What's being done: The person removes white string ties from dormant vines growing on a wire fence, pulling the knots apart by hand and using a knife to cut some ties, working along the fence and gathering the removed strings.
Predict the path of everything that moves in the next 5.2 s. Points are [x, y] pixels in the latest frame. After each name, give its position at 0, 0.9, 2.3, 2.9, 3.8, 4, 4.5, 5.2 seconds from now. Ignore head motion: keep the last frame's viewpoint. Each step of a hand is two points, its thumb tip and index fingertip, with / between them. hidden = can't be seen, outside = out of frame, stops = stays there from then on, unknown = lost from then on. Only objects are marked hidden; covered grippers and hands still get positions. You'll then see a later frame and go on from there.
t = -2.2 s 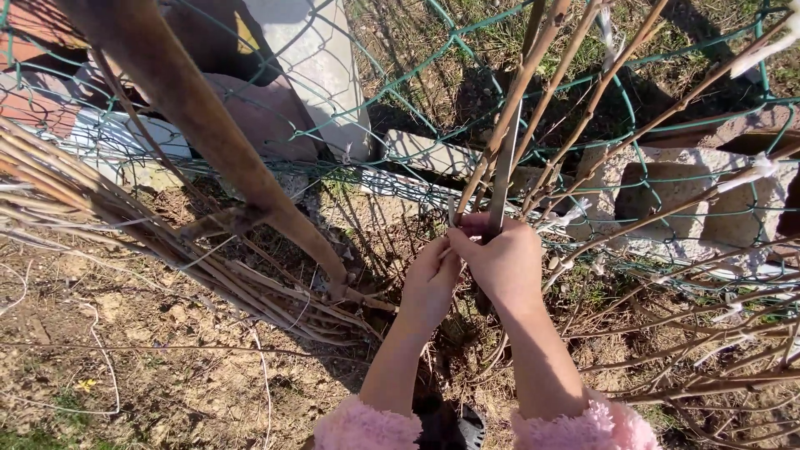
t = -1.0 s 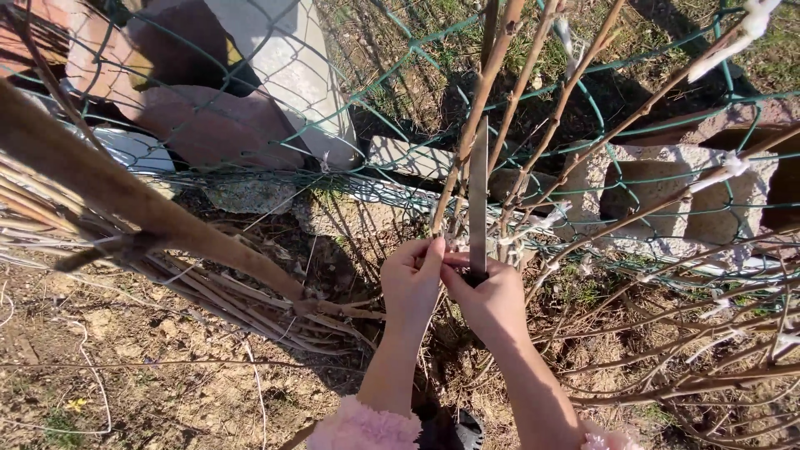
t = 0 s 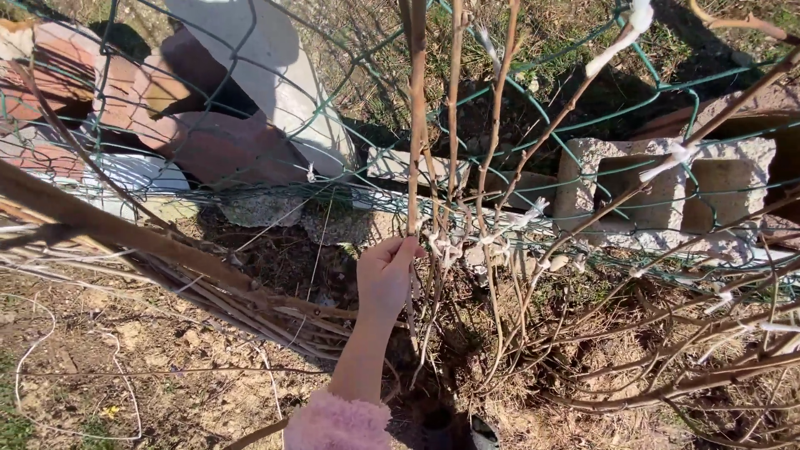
white cloth string tie: [421, 230] hidden [484, 394] [490, 429] [523, 432] [516, 440] [530, 446] outside
long brown vine cane: [416, 135] [404, 133] outside stops
left hand: [415, 243]/[427, 256] [414, 244]/[399, 274] outside/[502, 441] outside outside outside outside outside

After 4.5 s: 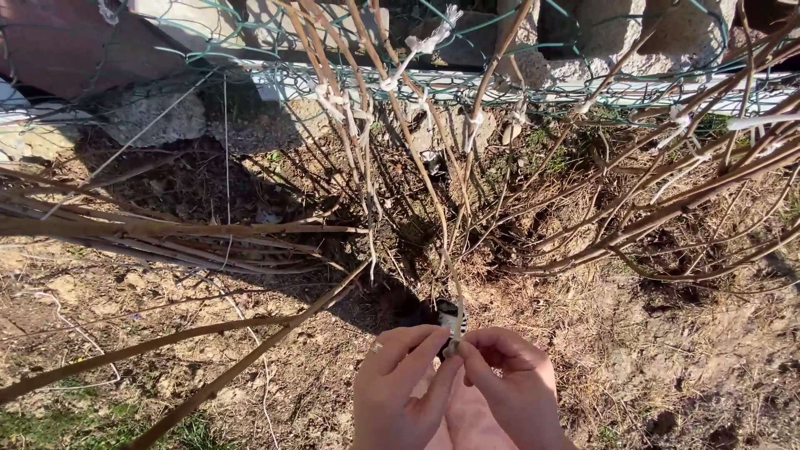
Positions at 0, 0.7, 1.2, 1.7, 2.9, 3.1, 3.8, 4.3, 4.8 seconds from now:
white cloth string tie: [459, 319] [442, 355] [501, 316] [421, 375] [396, 346] [397, 320] [283, 57] hidden hidden
long brown vine cane: [244, 365] [244, 365] [244, 365] [244, 365] [244, 365] [246, 368] outside outside outside
left hand: [457, 352]/[445, 329] [438, 355]/[431, 365] [361, 341]/[383, 358] [417, 385]/[403, 359] [268, 379]/[249, 363] [298, 326]/[283, 315] [268, 89]/[263, 87] [259, 66]/[250, 60] [257, 67]/outside
right hand: [461, 350]/[459, 348] [455, 349]/[451, 353] [517, 326]/[505, 328] [431, 367]/[418, 372] [383, 326]/[380, 317] [395, 290]/[386, 287] [300, 81]/[303, 78] [243, 10]/[245, 10] [260, 9]/[257, 10]

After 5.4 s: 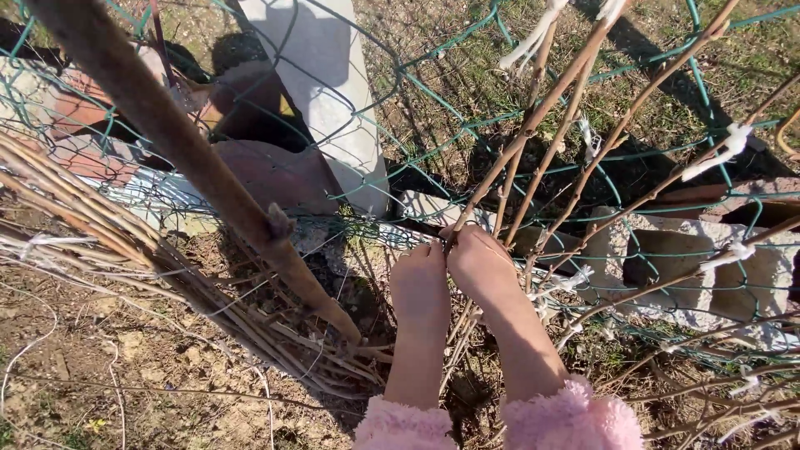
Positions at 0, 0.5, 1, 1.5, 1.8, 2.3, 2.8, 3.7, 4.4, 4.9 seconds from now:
white cloth string tie: hidden hidden hidden [439, 268] [439, 273] [437, 269] [435, 264] [442, 273] [454, 275] [449, 270]
long brown vine cane: [506, 155] [506, 157] [497, 181] [492, 193] [496, 197] [502, 197] [492, 193] [487, 193] [498, 184] [496, 176]
left hand: [441, 270]/[437, 253] [444, 277]/[435, 266] [447, 279]/[441, 280] [446, 285]/[445, 288] [446, 289]/[447, 296] [447, 298]/[450, 304] [451, 300]/[466, 308] [443, 291]/[457, 297] [450, 282]/[462, 303] [450, 282]/[450, 309]
right hand: [457, 245]/[456, 249] [457, 257]/[436, 250] [459, 286]/[458, 266] [449, 292]/[454, 282] [441, 295]/[449, 292] [431, 289]/[439, 301] [428, 279]/[428, 283] [448, 307]/[450, 314] [458, 279]/[454, 272] [462, 269]/[461, 258]

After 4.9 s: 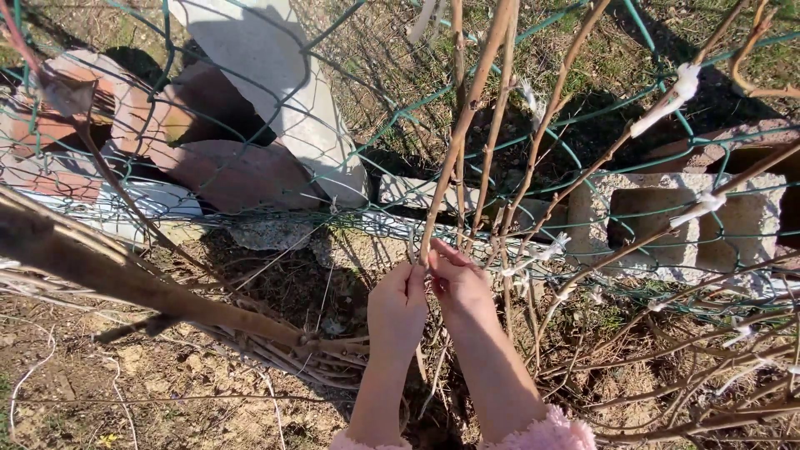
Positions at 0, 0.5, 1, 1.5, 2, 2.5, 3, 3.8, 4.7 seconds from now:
white cloth string tie: [416, 255] [416, 257] [412, 252] [410, 251] [422, 261] [430, 267] [432, 272] [422, 257] [425, 257]
long brown vine cane: [452, 153] [452, 148] [451, 127] [454, 123] [436, 166] stops
left hand: [418, 267]/[421, 294] [418, 269]/[421, 291] [405, 269]/[416, 288] [404, 283]/[421, 291] [432, 307]/[445, 307] [419, 285]/[435, 275] [424, 267]/[436, 268] [417, 262]/[426, 270] [423, 265]/[427, 276]
right hand: [429, 252]/[430, 240] [431, 250]/[431, 255] [444, 221]/[428, 222] [439, 234]/[431, 227] [433, 283]/[435, 280] [429, 289]/[431, 284] [433, 298]/[442, 284] [434, 278]/[432, 270] [423, 262]/[423, 260]

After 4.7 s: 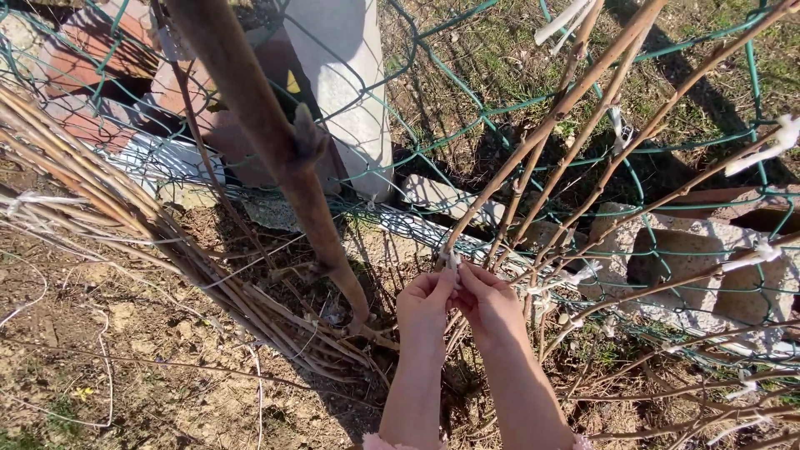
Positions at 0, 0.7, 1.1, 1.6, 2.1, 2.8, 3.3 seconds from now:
left hand: [454, 270]/[457, 281] [453, 280]/[459, 280] [442, 283]/[444, 280] [440, 289]/[448, 290] [437, 294]/[443, 291] [427, 281]/[433, 292] [460, 399]/[455, 399]
right hand: [457, 268]/[454, 265] [446, 266]/[448, 263] [451, 275]/[443, 273] [449, 272]/[442, 266] [442, 270]/[442, 269] [477, 247]/[474, 247] [478, 412]/[473, 389]

